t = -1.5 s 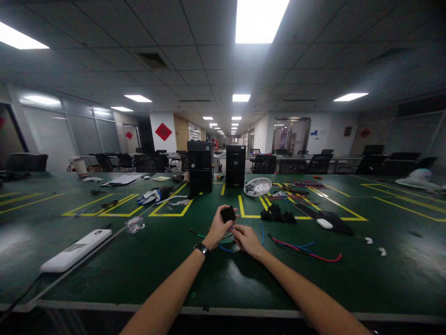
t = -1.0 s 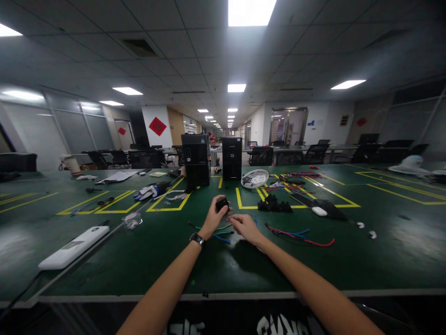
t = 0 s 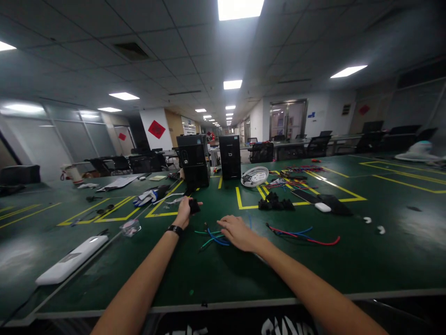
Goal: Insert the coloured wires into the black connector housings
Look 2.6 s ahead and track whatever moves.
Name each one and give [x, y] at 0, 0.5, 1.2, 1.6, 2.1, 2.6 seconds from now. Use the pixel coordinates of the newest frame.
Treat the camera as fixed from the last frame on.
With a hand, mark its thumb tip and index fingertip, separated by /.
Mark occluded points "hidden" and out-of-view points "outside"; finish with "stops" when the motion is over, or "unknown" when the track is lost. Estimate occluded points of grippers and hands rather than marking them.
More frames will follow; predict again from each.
black connector housing: [194, 206] [227, 205] stops
black connector housing: hidden hidden [263, 202] [240, 208] [235, 210] [235, 209]
red wire: [309, 240] [309, 240] [306, 223] [281, 216] [279, 222] [281, 225]
left hand: [187, 195]/[192, 199] [226, 193]/[227, 197] [269, 206]/[263, 200] [252, 213]/[239, 202] [238, 216]/[230, 201] [241, 215]/[234, 201]
right hand: [224, 228]/[218, 222] [270, 224]/[269, 223] [268, 200]/[266, 201] [250, 207]/[247, 203] [245, 212]/[243, 211] [244, 215]/[242, 215]

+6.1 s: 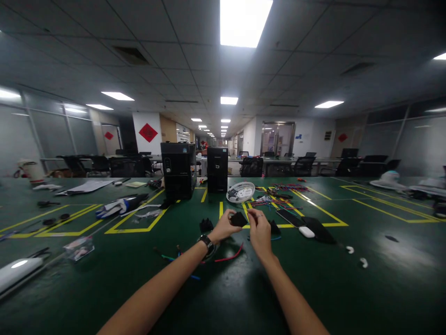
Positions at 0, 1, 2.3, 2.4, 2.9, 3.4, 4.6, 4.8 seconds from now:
black connector housing: [238, 220] [223, 231] [219, 227] [218, 226] [221, 226] [225, 228] [186, 215] [194, 216]
left hand: [242, 229]/[236, 216] [225, 236]/[219, 224] [211, 219]/[216, 214] [210, 219]/[216, 214] [216, 223]/[220, 214] [221, 227]/[225, 217] [181, 207]/[187, 207] [184, 208]/[192, 208]
right hand: [251, 215]/[247, 212] [230, 226]/[229, 222] [222, 233]/[224, 244] [222, 232]/[224, 244] [222, 237]/[222, 246] [225, 239]/[226, 249] [209, 249]/[206, 255] [205, 249]/[201, 251]

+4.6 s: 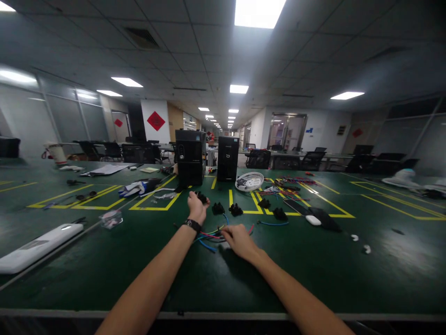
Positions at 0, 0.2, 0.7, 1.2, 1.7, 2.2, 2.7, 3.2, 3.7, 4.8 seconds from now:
black connector housing: [201, 198] [209, 200] [233, 210] stops
black connector housing: [236, 210] [236, 210] [244, 206] [246, 210] stops
black connector housing: [265, 204] [265, 204] [252, 205] [239, 206] [228, 207] [226, 211] [227, 211] [227, 211] [227, 212] [231, 209]
left hand: [199, 190]/[204, 191] [201, 191]/[208, 192] [229, 206]/[230, 203] [230, 215]/[231, 211] [221, 201]/[231, 205] [220, 203]/[225, 201] [220, 206]/[227, 200] [221, 207]/[227, 200] [222, 207]/[228, 200] [229, 205]/[234, 203]
right hand: [225, 228]/[221, 233] [221, 228]/[217, 230] [245, 211]/[243, 200] [256, 203]/[257, 195] [232, 212]/[229, 199] [260, 223]/[258, 224] [230, 216]/[234, 222] [230, 214]/[234, 222] [232, 214]/[236, 221] [228, 220]/[231, 229]

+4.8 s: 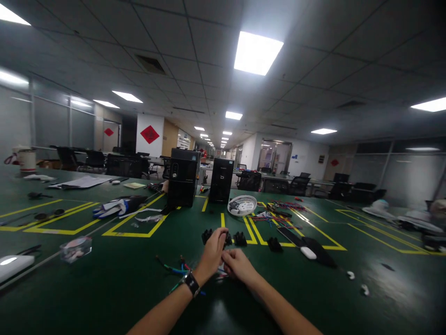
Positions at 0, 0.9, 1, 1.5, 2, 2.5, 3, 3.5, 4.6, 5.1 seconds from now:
black connector housing: [225, 237] [225, 237] [225, 237] [225, 237] [225, 237] [225, 237] [225, 237] [225, 237] [219, 241] [223, 247]
black connector housing: [226, 238] [218, 233] [211, 230] [222, 242] [255, 237] [249, 241] [249, 241] [249, 241] [249, 241] hidden
red wire: [228, 274] [228, 274] [228, 274] [228, 274] [228, 274] [228, 274] [258, 282] hidden [332, 300] [332, 300]
bunch of coloured wires: [220, 274] [220, 274] [220, 274] [220, 274] [220, 274] [220, 274] [210, 283] [294, 290] [311, 298] [311, 298]
left hand: [224, 233]/[229, 230] [217, 225]/[216, 217] [198, 216]/[199, 208] [215, 225]/[220, 227] [215, 226]/[215, 224] [201, 218]/[205, 217] [195, 218]/[198, 216] [207, 227]/[209, 224] [213, 229]/[215, 232] [218, 232]/[225, 238]
right hand: [221, 250]/[223, 262] [230, 248]/[225, 259] [224, 256]/[218, 266] [222, 255]/[224, 231] [254, 243]/[254, 234] [224, 252]/[223, 235] [223, 289]/[211, 284] [311, 289]/[302, 278] [256, 253]/[254, 250] [236, 252]/[236, 252]

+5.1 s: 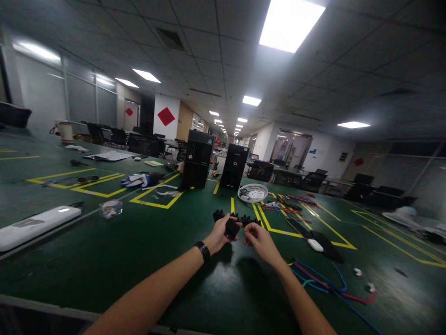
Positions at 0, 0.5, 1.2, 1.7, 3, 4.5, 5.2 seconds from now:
black connector housing: [232, 228] [234, 229] [236, 229] [238, 225] [218, 206] [225, 219] [236, 226]
yellow-green wire: [290, 265] [285, 267] [284, 265] [283, 262] [247, 253] stops
left hand: [229, 214]/[235, 219] [232, 215]/[237, 219] [234, 214]/[239, 218] [239, 213]/[246, 218] [214, 195]/[218, 196] [227, 226]/[225, 213] [244, 237]/[239, 220]
right hand: [246, 233]/[245, 233] [238, 231]/[242, 232] [239, 232]/[243, 234] [238, 231]/[241, 241] [236, 231]/[233, 220] [277, 258]/[275, 254] [245, 231]/[246, 233]

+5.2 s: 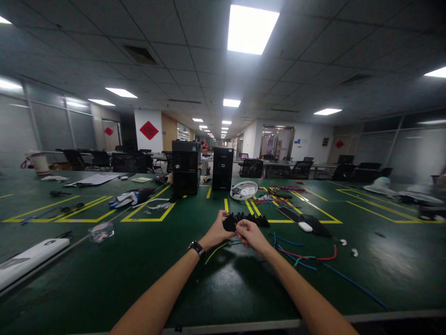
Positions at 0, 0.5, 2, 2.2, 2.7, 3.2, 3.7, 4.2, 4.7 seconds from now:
left hand: [237, 232]/[230, 217] [237, 230]/[233, 213] [235, 230]/[236, 215] [236, 232]/[239, 217] [236, 232]/[240, 217] [235, 231]/[240, 217] [237, 234]/[240, 212] [234, 219]/[240, 214] [232, 214]/[239, 213]
right hand: [236, 225]/[238, 228] [234, 227]/[238, 231] [235, 223]/[237, 218] stops

